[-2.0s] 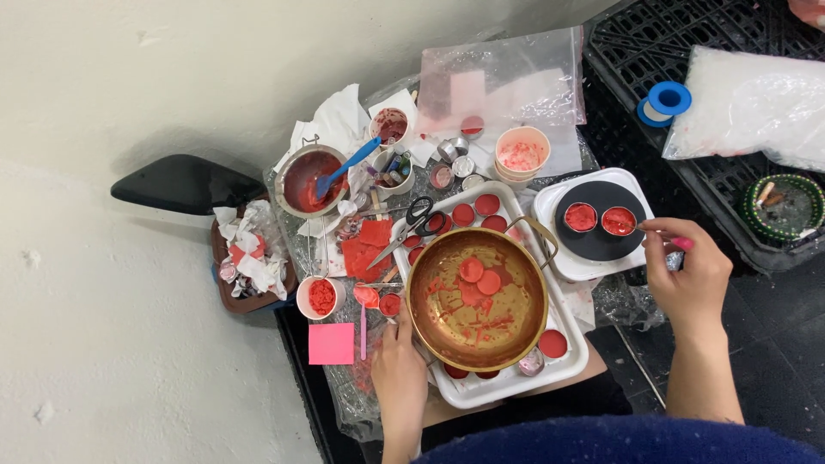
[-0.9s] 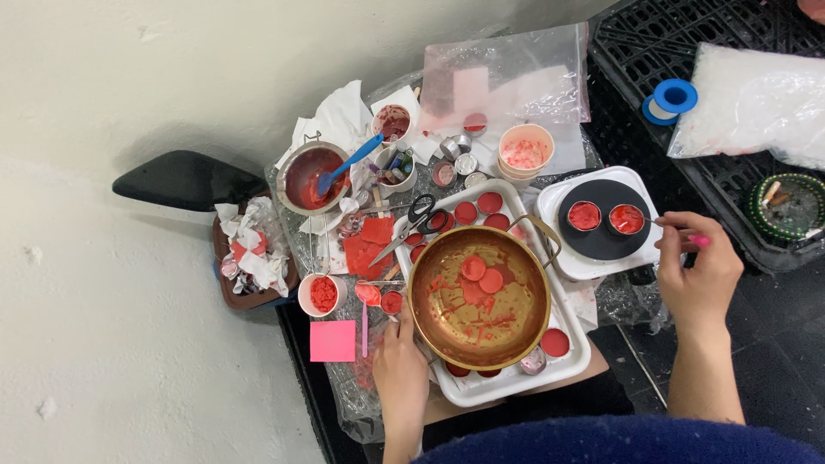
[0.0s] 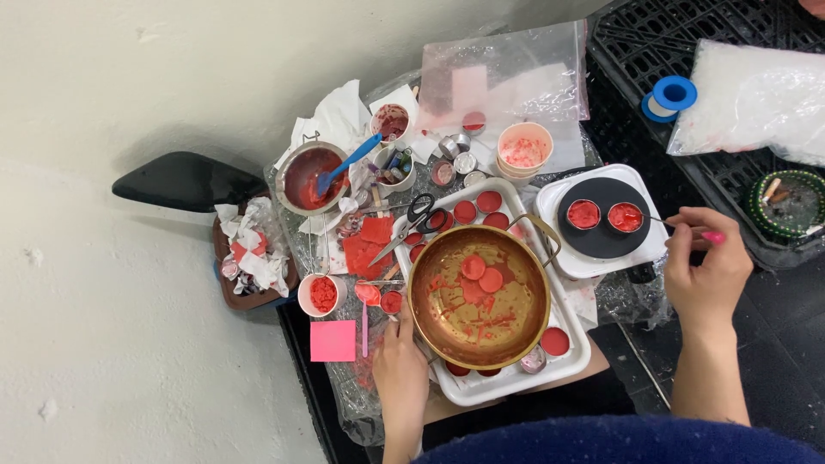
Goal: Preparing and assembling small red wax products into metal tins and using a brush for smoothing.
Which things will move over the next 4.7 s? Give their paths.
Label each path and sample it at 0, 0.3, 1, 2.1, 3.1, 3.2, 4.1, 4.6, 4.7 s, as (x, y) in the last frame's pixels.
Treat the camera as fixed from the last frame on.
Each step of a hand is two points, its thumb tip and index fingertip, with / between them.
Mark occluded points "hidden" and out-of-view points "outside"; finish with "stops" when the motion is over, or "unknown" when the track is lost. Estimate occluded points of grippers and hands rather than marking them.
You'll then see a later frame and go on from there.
pink-handled metal pick: (691, 231) (680, 231) (686, 239) (607, 258) (482, 296) (481, 297) (503, 284) (497, 310) (499, 307)
metal tweezers: (380, 282) (380, 282) (380, 282) (380, 282) (381, 278) (387, 274) (414, 345) (449, 341) (456, 340)
left hand: (408, 344)/(402, 298) (408, 344)/(400, 297) (408, 344)/(400, 298) (427, 355)/(404, 311) (376, 287)/(373, 272) (386, 271)/(384, 256) (495, 321)/(495, 307) (485, 297)/(488, 299) (482, 294)/(484, 296)
right hand: (683, 224)/(687, 222) (664, 224)/(670, 221) (677, 230)/(679, 230) (601, 258)/(600, 253) (474, 315)/(465, 286) (474, 315)/(465, 287) (505, 317)/(495, 290) (513, 330)/(500, 320) (513, 333)/(498, 324)

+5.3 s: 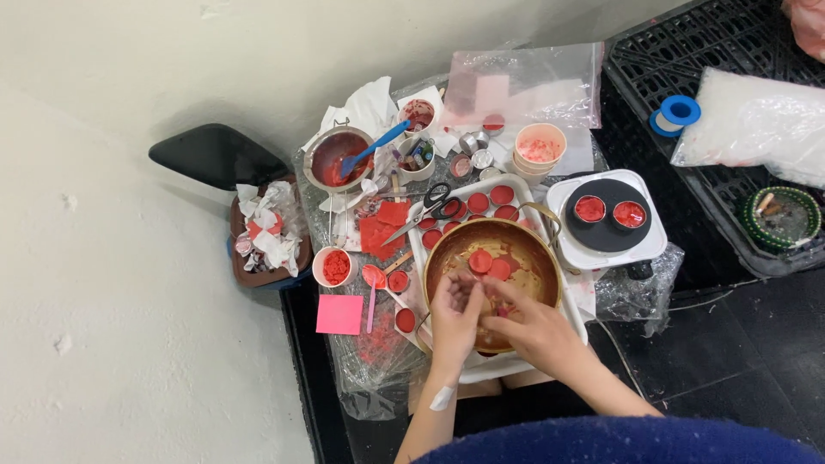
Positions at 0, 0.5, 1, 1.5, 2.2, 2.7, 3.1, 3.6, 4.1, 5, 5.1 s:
pink-handled metal pick: (487, 296) (447, 302) (444, 300) (443, 298) (445, 293) (444, 295) (443, 295) (441, 294) stops
metal tweezers: (496, 313) (649, 233) (649, 224) (648, 231) (543, 267) (538, 270) (522, 275) (508, 276) (505, 266) (511, 268) (512, 266)
small metal tin of red wax: (629, 214) (629, 214) (618, 212) (622, 217) (504, 261) (498, 268) (489, 273) (478, 271) (479, 261) (488, 264) (489, 261)
left hand: (479, 287)/(471, 280) (463, 301)/(459, 292) (446, 305)/(442, 292) (446, 306)/(442, 293) (448, 303)/(445, 291) (446, 299)/(443, 288) (445, 300)/(441, 288) (446, 300)/(441, 287) (439, 302)/(435, 290) stops
right hand: (506, 329)/(487, 319) (637, 231)/(652, 224) (631, 228)/(635, 227) (632, 234)/(636, 234) (543, 270)/(546, 269) (538, 267)/(536, 268) (531, 268)/(529, 273) (519, 269)/(514, 274) (519, 268)/(508, 270) (526, 263)/(517, 266) (527, 263)/(516, 266)

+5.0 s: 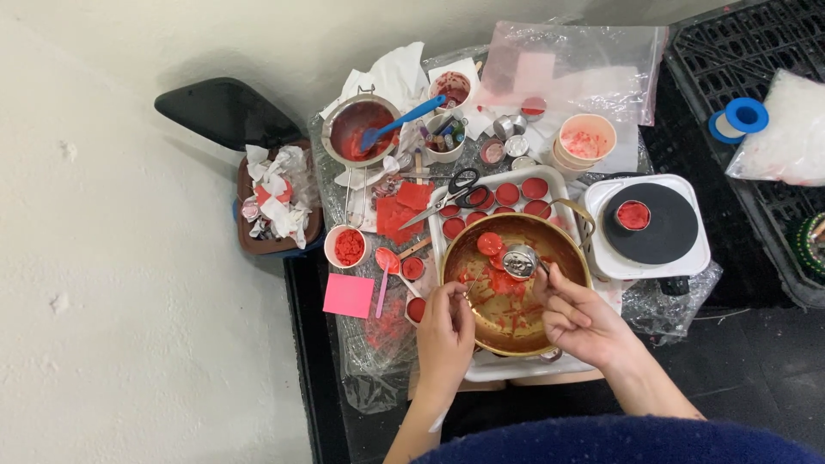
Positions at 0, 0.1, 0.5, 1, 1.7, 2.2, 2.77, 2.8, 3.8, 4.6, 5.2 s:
metal tweezers: (545, 271) (546, 268) (545, 267) (546, 267) (469, 149) (496, 154) (685, 227) (683, 224) (668, 215) stops
small metal tin of red wax: (520, 263) (520, 261) (519, 258) (510, 258) (463, 162) stops
right hand: (560, 266)/(551, 268) (562, 266)/(549, 268) (560, 264)/(546, 264) (553, 267)/(551, 265) (468, 157)/(474, 152) (484, 156)/(487, 145) (686, 228)/(693, 224) (685, 228)/(691, 223) (659, 221)/(662, 210) (672, 231)/(661, 217) (664, 224)/(658, 216)

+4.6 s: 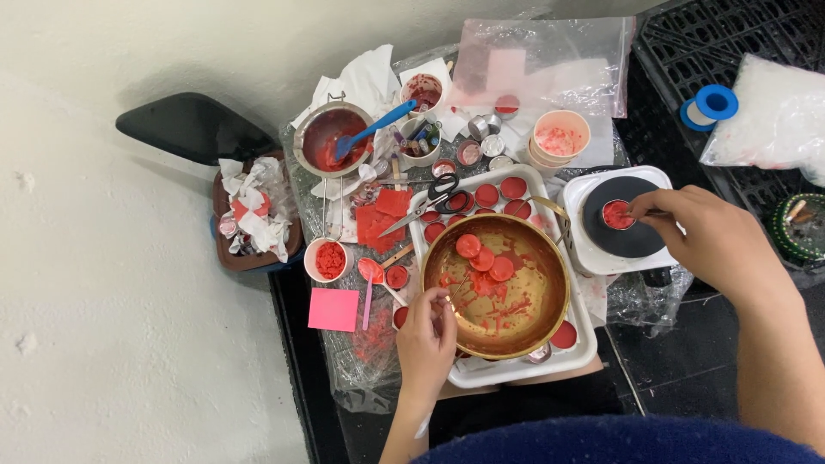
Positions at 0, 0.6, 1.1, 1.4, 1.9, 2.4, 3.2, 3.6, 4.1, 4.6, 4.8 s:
pink-handled metal pick: (449, 302) (449, 302) (447, 302) (449, 303) (458, 306) (456, 293) (412, 301) (389, 312) (397, 299) (453, 272) (452, 276)
metal tweezers: (648, 213) (648, 210) (668, 207) (666, 220) (543, 269) (518, 285) (536, 282) (526, 285) (521, 289) (523, 260) (523, 260)
small metal tin of smooth red wax: (400, 317) (400, 317) (400, 317) (400, 317) (400, 317) (400, 317) (411, 322) (416, 324) (433, 296) (488, 284) (486, 284)
left hand: (448, 306)/(441, 291) (448, 306)/(442, 291) (449, 306)/(442, 294) (450, 307)/(445, 293) (489, 304)/(478, 282) (484, 293)/(479, 284) (434, 301)/(432, 286) (424, 320)/(393, 297) (428, 290)/(411, 300) (482, 290)/(484, 269) (486, 293)/(481, 285)
right hand: (649, 223)/(638, 210) (641, 217)/(635, 209) (654, 218)/(652, 201) (649, 227)/(650, 210) (547, 269)/(539, 265) (530, 282)/(524, 277) (535, 279)/(534, 272) (522, 283)/(522, 275) (513, 290)/(504, 279) (500, 301)/(526, 297) (501, 304)/(525, 298)

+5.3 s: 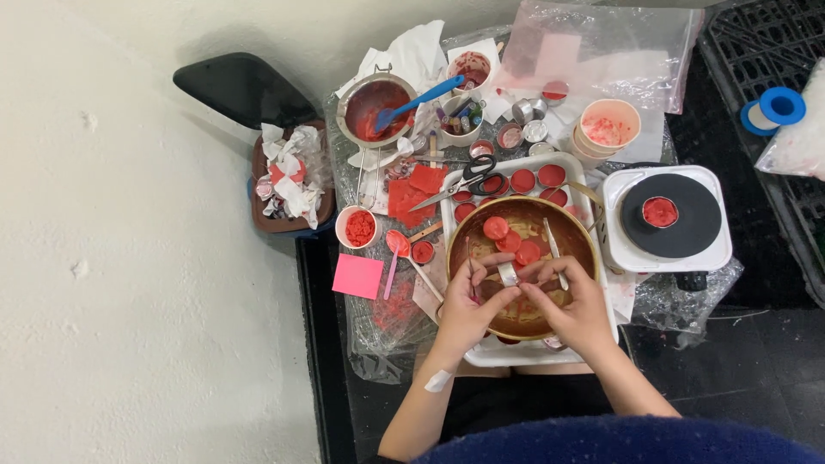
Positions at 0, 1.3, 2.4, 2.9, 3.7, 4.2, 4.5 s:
pink-handled metal pick: (470, 268) (506, 279) (506, 276) (504, 285) (497, 284) (503, 317) (501, 325)
metal tweezers: (553, 247) (553, 247) (553, 247) (553, 247) (527, 254) (530, 271) (507, 275)
small metal tin of smooth red wax: (508, 273) (654, 234) (706, 219) stops
left hand: (514, 289)/(482, 283) (514, 297)/(506, 277) (499, 286)/(500, 282) (505, 290)/(506, 287) (497, 283)/(497, 279) (490, 283)/(509, 272) (494, 294)/(490, 274)
right hand: (527, 288)/(543, 281) (639, 250)/(674, 242) (538, 292)/(537, 265) (528, 270)/(521, 264) (509, 288)/(503, 273) (504, 306)/(494, 320) (497, 324)/(492, 340)

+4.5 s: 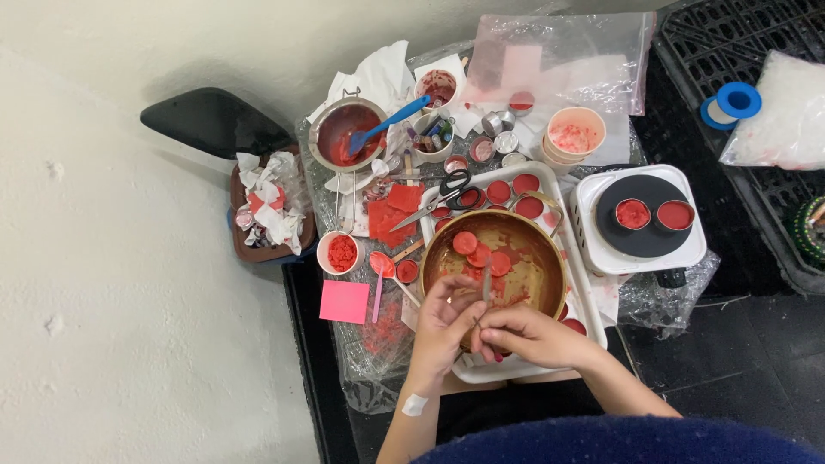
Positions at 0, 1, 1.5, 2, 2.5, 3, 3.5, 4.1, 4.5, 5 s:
pink-handled metal pick: (487, 335) (740, 241) (702, 235) (701, 238) (701, 246) (688, 244) (699, 238) (684, 230) (680, 229) (701, 230)
metal tweezers: (486, 289) (411, 298) (426, 297) stops
brass pot with handles: (494, 281) (490, 291) (502, 297) stops
left hand: (478, 305)/(473, 285) (433, 302)/(417, 277) (438, 302)/(427, 272) stops
right hand: (483, 335)/(479, 351) (702, 233)/(689, 220) (679, 224)/(705, 222) (684, 227)/(696, 227) (690, 233)/(700, 237) (675, 232)/(689, 231) (686, 230)/(698, 225) (670, 222)/(683, 213) (667, 221)/(680, 213) (688, 217)/(699, 219)

